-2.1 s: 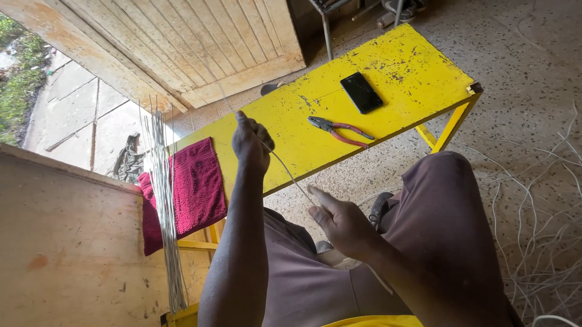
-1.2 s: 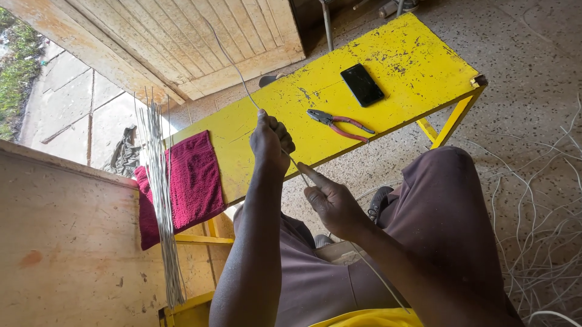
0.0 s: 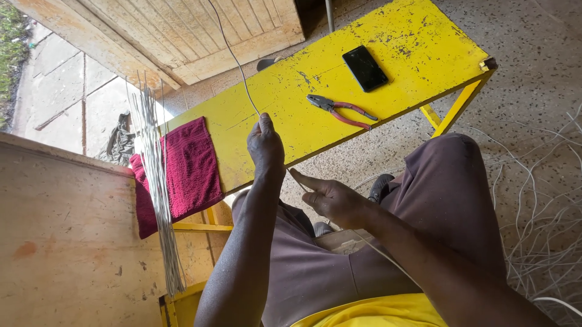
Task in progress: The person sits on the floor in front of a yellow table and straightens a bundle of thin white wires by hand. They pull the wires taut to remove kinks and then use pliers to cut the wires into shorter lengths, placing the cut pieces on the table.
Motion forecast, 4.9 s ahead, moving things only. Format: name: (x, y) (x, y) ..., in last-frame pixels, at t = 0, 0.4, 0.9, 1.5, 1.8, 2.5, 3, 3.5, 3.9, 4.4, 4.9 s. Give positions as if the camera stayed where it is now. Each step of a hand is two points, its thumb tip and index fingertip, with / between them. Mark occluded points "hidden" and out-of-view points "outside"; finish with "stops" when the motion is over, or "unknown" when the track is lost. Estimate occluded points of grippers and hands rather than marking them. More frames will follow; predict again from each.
thin white wire: (286, 169) (289, 160) (297, 131) (378, 137) (392, 141) (394, 143) (390, 140) (386, 153) (390, 148) (398, 144) (401, 149)
left hand: (265, 119)/(273, 124) (254, 105)/(268, 124) (292, 116)/(303, 107) (363, 163)/(372, 149) (371, 169)/(383, 146) (379, 170)/(382, 148) (374, 162)/(377, 146) (368, 168)/(381, 177) (372, 167)/(375, 163) (389, 164)/(397, 151) (387, 176)/(398, 159)
right hand: (310, 197)/(290, 175) (319, 189)/(305, 178) (328, 152)/(324, 158) (418, 58)/(405, 46) (426, 64)/(430, 44) (421, 62)/(418, 45) (446, 60)/(439, 45) (458, 52)/(447, 48) (464, 50)/(455, 40) (456, 60)/(448, 49) (424, 58)/(410, 51)

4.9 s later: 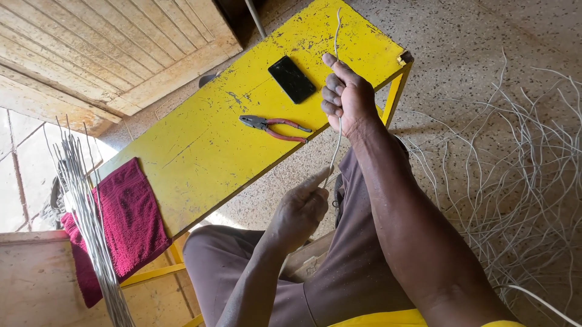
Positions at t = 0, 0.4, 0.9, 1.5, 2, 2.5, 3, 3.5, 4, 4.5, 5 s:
thin white wire: (334, 158) (325, 151) (317, 149) (316, 159) (322, 161) (328, 150) (329, 150) (325, 151) (326, 156) (311, 157) (324, 164)
left hand: (322, 192)/(332, 169) (321, 171)/(329, 154) (319, 160)/(325, 146) (309, 183)/(315, 164) (317, 180)/(329, 165) (319, 176)/(327, 152) (320, 185)/(328, 160) (317, 159)/(319, 191) (319, 167)/(320, 199) (308, 168)/(317, 168) (322, 174)/(330, 156)
right hand: (336, 62)/(324, 56) (333, 71)/(322, 59) (324, 77)/(318, 67) (347, 57)/(325, 55) (374, 49)/(359, 80) (370, 55)/(360, 80) (347, 61)/(344, 84) (332, 58)/(334, 89) (318, 64)/(322, 98) (389, 53)/(346, 63) (374, 59)/(359, 80)

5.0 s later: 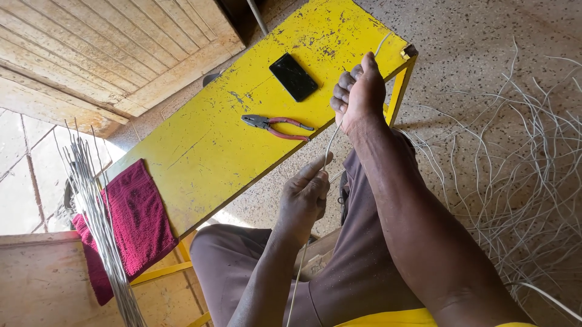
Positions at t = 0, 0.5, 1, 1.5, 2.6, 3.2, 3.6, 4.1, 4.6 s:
thin white wire: (325, 163) (318, 172) (329, 171) (336, 173) (338, 179) (330, 169) (332, 180) (345, 180) (329, 178)
left hand: (323, 174)/(331, 155) (316, 183)/(325, 157) (326, 180)/(338, 161) (335, 181)/(343, 156) (336, 187)/(348, 173) (333, 175)/(344, 170) (335, 193)/(336, 164) (341, 202)/(345, 171) (327, 175)/(342, 163)
right hand: (374, 55)/(359, 77) (357, 59)/(339, 75) (376, 52)/(377, 67) (394, 59)/(398, 42) (379, 53)/(371, 38) (362, 55)/(348, 45) (368, 59)/(364, 43) (343, 69)/(339, 48) (354, 49)/(339, 40)

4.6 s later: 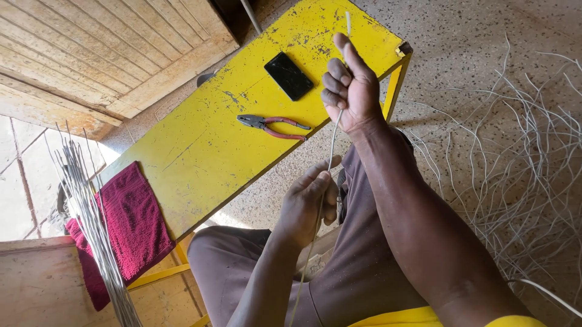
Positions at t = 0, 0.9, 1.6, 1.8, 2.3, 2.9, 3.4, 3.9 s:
thin white wire: (327, 177) (323, 171) (322, 170) (317, 164) (321, 166) (326, 176) stops
left hand: (325, 174)/(340, 161) (323, 177)/(324, 153) (321, 176)/(322, 151) (319, 165)/(322, 144) (322, 171)/(322, 143) (327, 181)/(331, 152) (326, 182)/(331, 161) (324, 179)/(331, 159)
right hand: (350, 47)/(335, 37) (363, 47)/(346, 63) (352, 52)/(343, 71) (361, 50)/(347, 76) (349, 55)/(335, 49) (326, 64)/(309, 60) (340, 55)/(326, 59) (353, 54)/(336, 54)

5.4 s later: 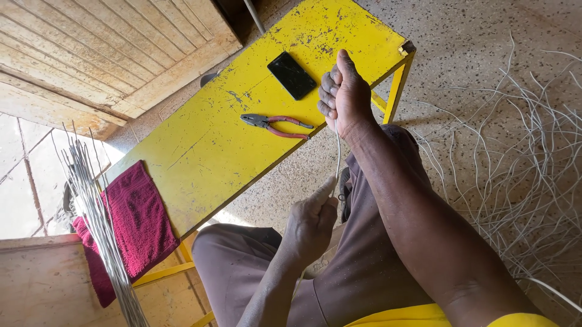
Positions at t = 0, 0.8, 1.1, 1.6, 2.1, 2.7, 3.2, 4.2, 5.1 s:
thin white wire: (335, 186) (321, 175) (321, 180) (316, 181) (319, 180) (314, 181) (320, 179) (313, 187) (298, 188)
left hand: (333, 201)/(335, 177) (323, 170)/(325, 144) (325, 179)/(328, 154) (320, 182)/(321, 155) (323, 181)/(326, 155) (315, 174)/(319, 151) (323, 176)/(325, 145) (312, 193)/(323, 172) (307, 151)/(312, 179)
right hand: (343, 50)/(340, 79) (354, 59)/(342, 84) (330, 66)/(326, 93) (321, 63)/(324, 96) (353, 61)/(337, 93) (338, 63)/(325, 89) (346, 57)/(338, 80) (329, 65)/(322, 99) (325, 72)/(313, 111)

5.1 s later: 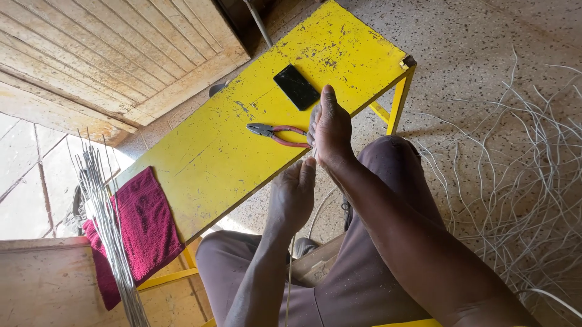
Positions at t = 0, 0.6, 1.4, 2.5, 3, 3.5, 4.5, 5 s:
thin white wire: (301, 195) (308, 197) (312, 195) (309, 199) (317, 202) (306, 198) (313, 197) (311, 197)
left hand: (310, 159)/(314, 186) (311, 176)/(321, 160) (314, 184)/(313, 154) (309, 183)/(319, 166) (316, 187)/(329, 180) (304, 186)/(316, 174) (313, 202)/(309, 173) (313, 201)/(308, 170)
right hand: (329, 85)/(317, 122) (326, 87)/(313, 122) (317, 83)/(317, 121) (312, 92)/(307, 131) (315, 89)/(315, 132) (338, 87)/(320, 126) (309, 92)/(311, 131) (306, 95)/(304, 135)

